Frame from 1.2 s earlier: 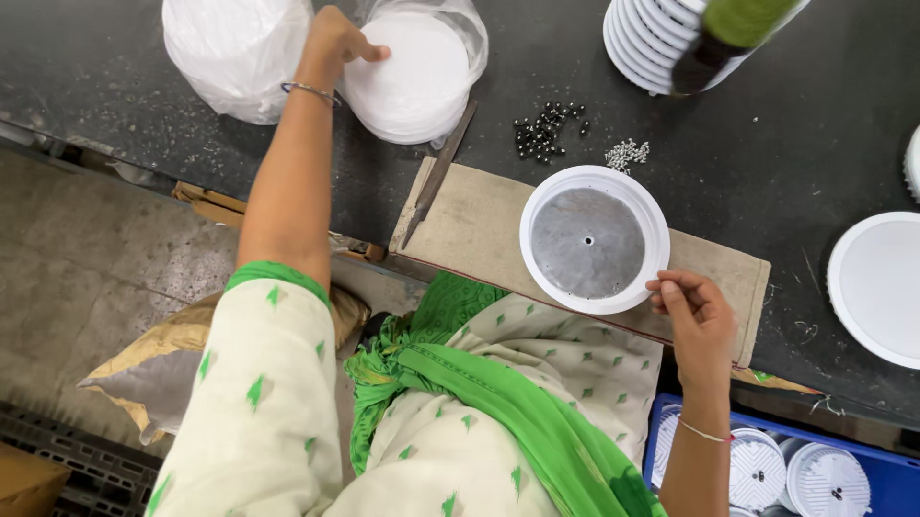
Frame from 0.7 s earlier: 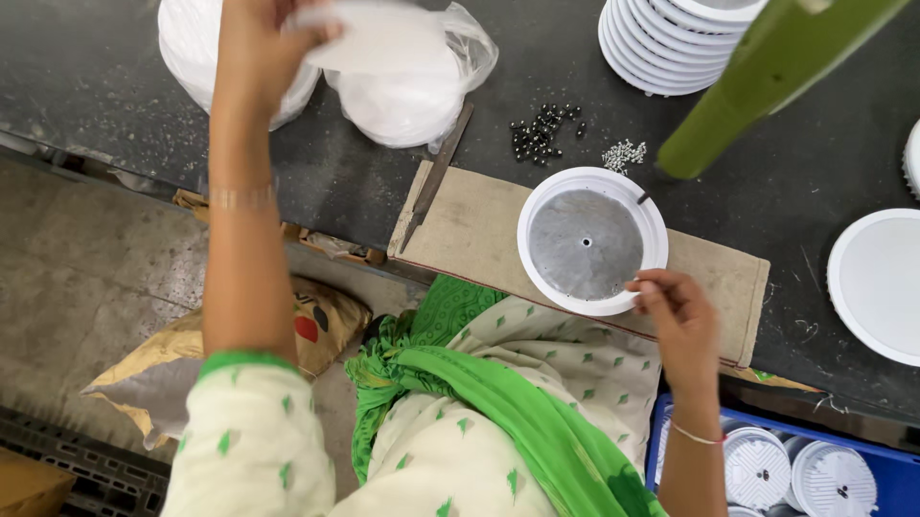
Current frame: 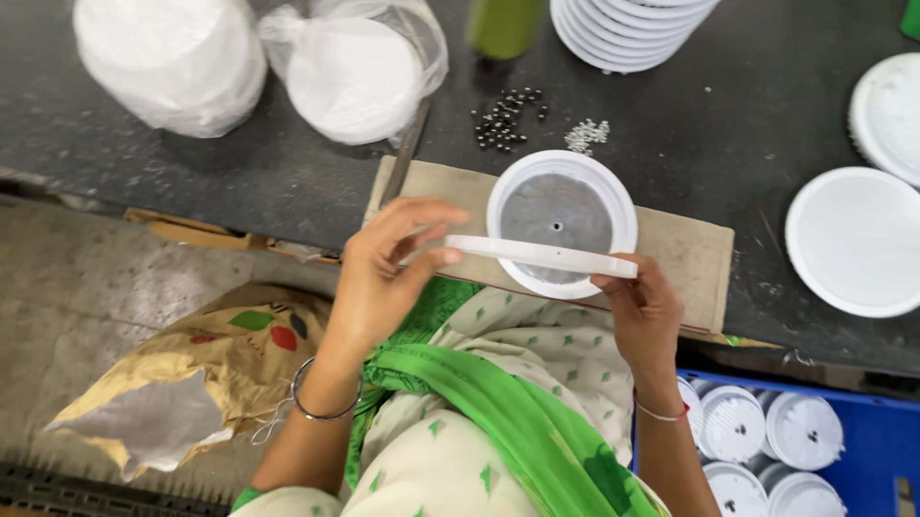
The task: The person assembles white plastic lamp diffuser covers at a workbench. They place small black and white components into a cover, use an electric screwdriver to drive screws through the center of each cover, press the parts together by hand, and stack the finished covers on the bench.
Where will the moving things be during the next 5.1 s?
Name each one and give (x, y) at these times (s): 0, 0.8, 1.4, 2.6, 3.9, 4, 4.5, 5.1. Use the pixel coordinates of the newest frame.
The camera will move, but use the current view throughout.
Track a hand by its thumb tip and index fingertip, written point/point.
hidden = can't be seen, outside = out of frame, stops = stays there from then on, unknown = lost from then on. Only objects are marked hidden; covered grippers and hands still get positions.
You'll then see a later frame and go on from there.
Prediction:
white diffuser disc: (540, 256) (564, 235) (563, 227) (563, 225) hidden hidden hidden hidden
round white lamp housing with grey inner plate: (561, 223) (561, 223) (561, 223) (561, 223) (564, 266) stops
left hand: (451, 260)/(456, 228) (507, 229)/(505, 198) (514, 229)/(506, 187) (511, 213)/(497, 168) (522, 284)/(541, 262) (525, 290)/(542, 266) (528, 298)/(546, 277) (517, 292)/(545, 275)
right hand: (600, 275)/(606, 262) (626, 255)/(633, 240) (619, 250)/(632, 222) (639, 241)/(642, 223) (578, 287)/(584, 252) (576, 288)/(581, 257) (564, 300)/(576, 270) (565, 299)/(577, 268)

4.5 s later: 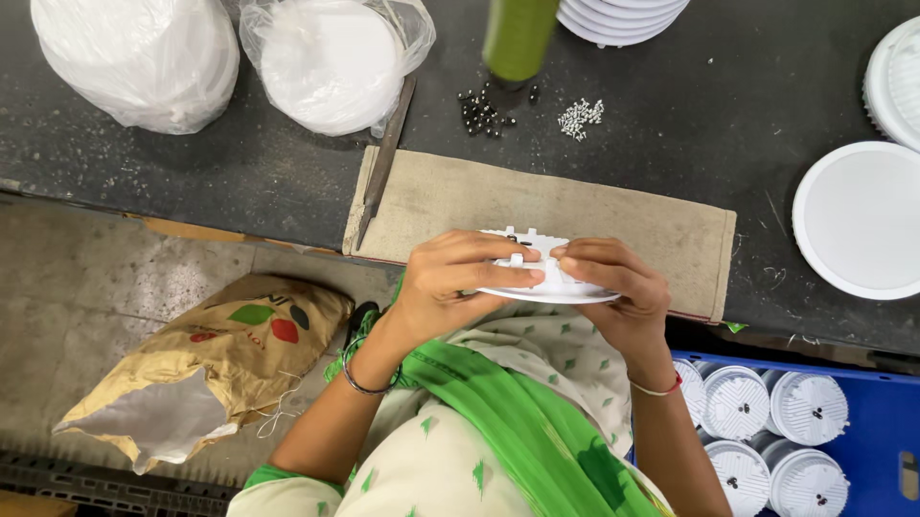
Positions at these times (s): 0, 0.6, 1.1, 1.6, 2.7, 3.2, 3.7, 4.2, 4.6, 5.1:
round white lamp housing with grey inner plate: (546, 270) (548, 269) (549, 269) (550, 269) (562, 230) (574, 235) (574, 252) (571, 261) (556, 265) (551, 263)
left hand: (516, 297)/(533, 276) (505, 290)/(532, 273) (511, 290)/(530, 274) (513, 292)/(532, 274) (530, 250)/(538, 219) (534, 252)/(551, 228) (541, 272)/(568, 256) (541, 273)/(565, 256) (540, 276)/(558, 242) (539, 275)/(552, 230)
right hand: (555, 296)/(565, 265) (556, 295)/(566, 264) (556, 296)/(566, 263) (557, 294)/(570, 261) (532, 259)/(628, 206) (590, 241)/(595, 221) (586, 135)/(584, 125) (591, 127)/(593, 119) (606, 261)/(604, 245) (586, 276)/(573, 260)

